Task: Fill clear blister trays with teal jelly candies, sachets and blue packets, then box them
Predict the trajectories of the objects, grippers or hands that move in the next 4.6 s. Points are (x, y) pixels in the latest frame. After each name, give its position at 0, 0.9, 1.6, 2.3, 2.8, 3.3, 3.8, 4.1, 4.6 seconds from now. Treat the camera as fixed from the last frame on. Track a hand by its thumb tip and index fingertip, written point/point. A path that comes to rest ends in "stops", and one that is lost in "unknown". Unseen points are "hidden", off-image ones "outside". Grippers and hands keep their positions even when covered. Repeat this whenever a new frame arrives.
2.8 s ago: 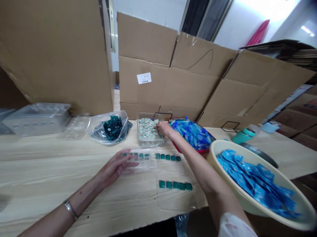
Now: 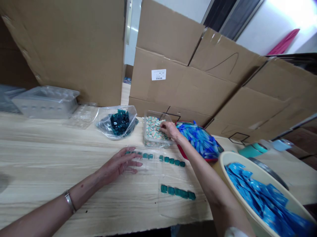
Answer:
clear blister tray: (144, 162) (143, 162) (138, 164) stops
bunch of small white-green sachets: (162, 126) (161, 125) (132, 163) (134, 165) (133, 166) (133, 167) stops
right hand: (160, 129)/(160, 129) (159, 129)/(159, 128) (134, 164)/(133, 163) (137, 166)/(135, 166) (135, 169)/(134, 168) (134, 169)/(130, 171) (138, 163)/(135, 163) (137, 166)/(134, 168) (136, 167)/(133, 168)

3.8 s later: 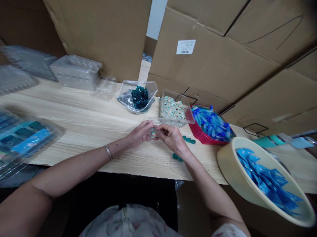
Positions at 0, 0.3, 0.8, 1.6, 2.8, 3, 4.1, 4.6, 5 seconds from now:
clear blister tray: (157, 132) (157, 132) (157, 132) (163, 134) (164, 134) (164, 134) (160, 133) (160, 133) (164, 132)
few small white-green sachets: hidden hidden hidden hidden hidden (172, 106) (158, 133) (155, 136) (155, 133)
right hand: (158, 132)/(156, 132) (158, 134)/(155, 135) (157, 135)/(154, 135) (180, 109)/(178, 110) (173, 108)/(171, 109) (171, 106)/(172, 108) (158, 134)/(158, 133) (158, 135)/(156, 136) (179, 125)/(178, 131)

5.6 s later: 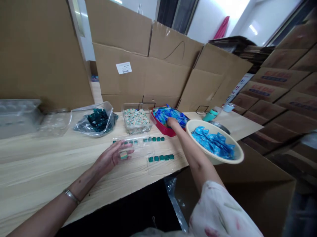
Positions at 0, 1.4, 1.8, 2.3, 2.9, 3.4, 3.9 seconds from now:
clear blister tray: (133, 148) (137, 150) (135, 149) (133, 146) (130, 154) (130, 175) (134, 171)
clear tray with five teal jellies: (161, 160) (161, 160) (161, 160) (161, 160) (161, 160) (160, 147) (132, 162)
bunch of small white-green sachets: (124, 155) (128, 156) (128, 157) (123, 154) (117, 166) (124, 193) (131, 190)
few small white-green sachets: (123, 153) (128, 154) (128, 155) (123, 152) (118, 164) (124, 192) (130, 188)
blue plastic utensil: hidden (137, 140) (135, 141) (130, 136) (124, 141) (124, 164) (126, 162)
shiny blue packet: hidden hidden (184, 133) (142, 145) (131, 153) (137, 173) (142, 167)
left hand: (123, 144)/(126, 142) (127, 146)/(130, 145) (126, 147)/(128, 146) (122, 144)/(124, 142) (111, 153)/(117, 147) (115, 178)/(118, 173) (112, 174)/(125, 165)
right hand: (168, 125)/(169, 122) (208, 146)/(204, 144) (188, 132)/(188, 127) (145, 145)/(144, 147) (170, 182)/(164, 175) (177, 164)/(178, 162) (143, 178)/(145, 179)

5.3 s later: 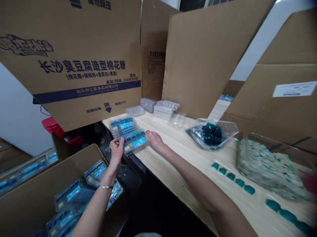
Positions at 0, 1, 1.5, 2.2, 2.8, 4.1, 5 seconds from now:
clear blister tray: (178, 120) (181, 118) (217, 166) (253, 189) (238, 182) (238, 188) (238, 186)
right hand: (146, 134)/(145, 137) (218, 188)/(215, 196) (260, 177)/(255, 164) outside (296, 171)/(294, 171) (279, 169)/(278, 168) (278, 172)/(279, 170)

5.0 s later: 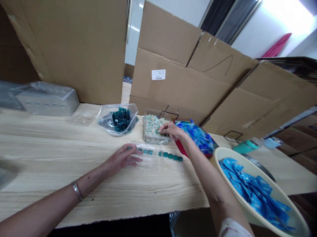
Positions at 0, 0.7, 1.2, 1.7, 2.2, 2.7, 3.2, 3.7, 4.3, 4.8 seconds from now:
right hand: (159, 132)/(160, 130) (159, 129)/(159, 128) (160, 128)/(160, 128) (160, 126)/(161, 126) (159, 130)/(159, 129) stops

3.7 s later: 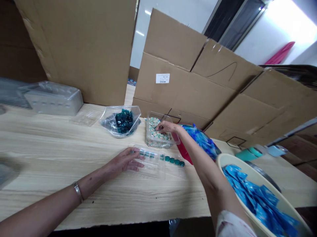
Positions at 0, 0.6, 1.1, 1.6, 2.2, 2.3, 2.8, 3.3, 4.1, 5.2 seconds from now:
clear blister tray: (147, 159) (146, 159) (145, 159) (144, 160) (145, 161) (146, 161) (146, 158) (140, 162) (140, 161) (145, 162)
bunch of small white-green sachets: hidden hidden (165, 129) (162, 131) (160, 133) (160, 132) (152, 144) (136, 165) stops
right hand: (160, 133)/(157, 132) (162, 133)/(161, 132) (161, 132)/(163, 131) unknown

